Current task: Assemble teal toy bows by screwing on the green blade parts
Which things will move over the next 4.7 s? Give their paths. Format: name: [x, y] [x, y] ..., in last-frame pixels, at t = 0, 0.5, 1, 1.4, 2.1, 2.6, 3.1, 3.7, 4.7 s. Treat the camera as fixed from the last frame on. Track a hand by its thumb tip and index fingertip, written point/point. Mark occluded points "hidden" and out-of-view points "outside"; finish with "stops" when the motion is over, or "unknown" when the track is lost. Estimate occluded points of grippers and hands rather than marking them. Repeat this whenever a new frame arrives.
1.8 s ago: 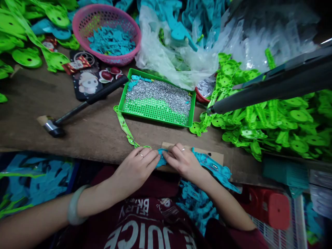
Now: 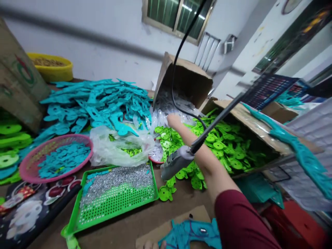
green ribbed blade arm half: [72, 241] [72, 241] [72, 241] outside outside outside outside outside outside

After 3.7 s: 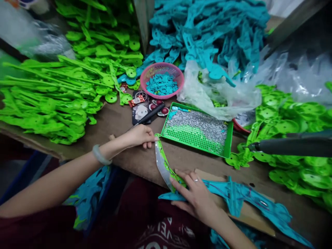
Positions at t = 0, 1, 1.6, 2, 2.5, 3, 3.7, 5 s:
green ribbed blade arm half: [166, 163] [162, 162] [157, 184] hidden hidden hidden hidden hidden
translucent plastic blade: [162, 167] [162, 169] [152, 171] [152, 171] [160, 171] [156, 155] [156, 156] [158, 164]
green smooth blade arm cover: hidden [110, 60] [125, 134] [161, 149] [168, 162] [169, 158] [166, 159] [167, 167]
left hand: [162, 140]/[153, 142] [159, 158]/[159, 144] [136, 146]/[144, 133] [175, 173]/[178, 171] [155, 161]/[158, 152] [163, 179]/[171, 175] [165, 189]/[176, 182] [168, 199]/[177, 192]
right hand: [173, 200]/[169, 180] [121, 70]/[122, 68] [138, 135]/[136, 130] [165, 206]/[171, 175] [173, 193]/[178, 174] [172, 194]/[176, 176] [187, 166]/[182, 184] [327, 179]/[319, 154]

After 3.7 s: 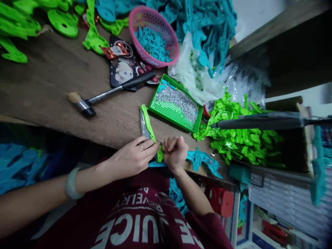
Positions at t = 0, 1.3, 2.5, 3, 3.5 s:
translucent plastic blade: [144, 127] [147, 133] stops
grey electric screwdriver: [259, 122] [259, 122] [217, 86] [228, 90] [241, 96]
left hand: [153, 158]/[162, 151] [157, 166]/[163, 158] [161, 166]/[166, 156] [164, 169]/[166, 157] [161, 169]/[165, 158]
right hand: [181, 134]/[170, 150] [255, 134]/[255, 122] [185, 86]/[193, 79] unknown

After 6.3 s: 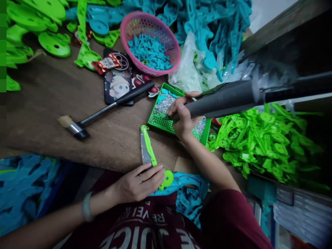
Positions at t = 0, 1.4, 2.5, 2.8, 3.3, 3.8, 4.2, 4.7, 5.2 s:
teal toy bow body: [187, 181] [187, 181] [176, 177] [175, 175] [176, 176] [223, 234] stops
translucent plastic blade: [145, 151] [145, 151] [138, 165] [129, 165] [125, 161] [151, 187] [151, 187] [151, 187] hidden
green smooth blade arm cover: [151, 154] [151, 154] [147, 163] [139, 165] [138, 164] [182, 202] stops
grey electric screwdriver: [220, 101] outside [326, 167] stops
left hand: [157, 185]/[164, 178] [151, 183]/[161, 178] [188, 191]/[201, 184] [187, 184]/[204, 180] [192, 180]/[200, 177] [233, 209]/[264, 220] [238, 204]/[236, 206] [241, 207]/[215, 210] [243, 156]/[235, 157]
right hand: [181, 104]/[189, 97] [203, 223]/[207, 194] [210, 225]/[211, 215] [264, 242]/[259, 229] [277, 222]/[282, 214] [298, 230]/[267, 198] [254, 217]/[283, 203] [240, 215]/[222, 210] [248, 203]/[240, 194]

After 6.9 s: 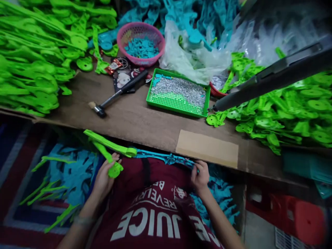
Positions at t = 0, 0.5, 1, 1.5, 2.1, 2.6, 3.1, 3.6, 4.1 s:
teal toy bow body: [170, 159] [174, 171] [181, 140] [200, 134] stops
translucent plastic blade: hidden [89, 144] [111, 114] [117, 112] stops
green smooth blade arm cover: [112, 145] [99, 140] [118, 112] [121, 111] stops
green ribbed blade arm half: [105, 154] [80, 157] [74, 124] [189, 137] [180, 151] [169, 161] [172, 162] [194, 146] [190, 124]
left hand: [114, 162]/[116, 160] [104, 168]/[107, 166] [99, 132]/[104, 131] [180, 152]/[186, 153] [184, 160]/[181, 167] [186, 157]/[178, 164] [193, 156]/[183, 163] [200, 149]/[188, 158] [191, 135]/[186, 145]
right hand: [194, 167]/[192, 165] [201, 168]/[198, 165] [208, 130]/[207, 132] [194, 146]/[192, 149] [189, 149]/[189, 151] [182, 152]/[183, 152] [190, 152]/[188, 153] [205, 142]/[200, 131] [193, 156]/[188, 165]

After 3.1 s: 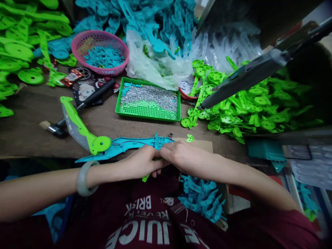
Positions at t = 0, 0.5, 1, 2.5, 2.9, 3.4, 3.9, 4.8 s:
green ribbed blade arm half: [148, 175] [168, 154] [160, 133] [170, 135] [171, 150] [169, 145] [171, 141] [173, 144]
left hand: [169, 164]/[160, 174] [174, 156]/[164, 167] [162, 144]/[159, 155] [166, 149]/[166, 151] [174, 160]/[173, 169] [169, 153]/[172, 157] [171, 148]/[173, 149] [169, 149]/[163, 159]
right hand: [165, 161]/[164, 162] [177, 149]/[172, 139] [169, 165]/[166, 174] [182, 152]/[182, 156] [182, 143]/[181, 146] [181, 141]/[177, 146] [180, 141]/[177, 145] [177, 147]/[175, 147]

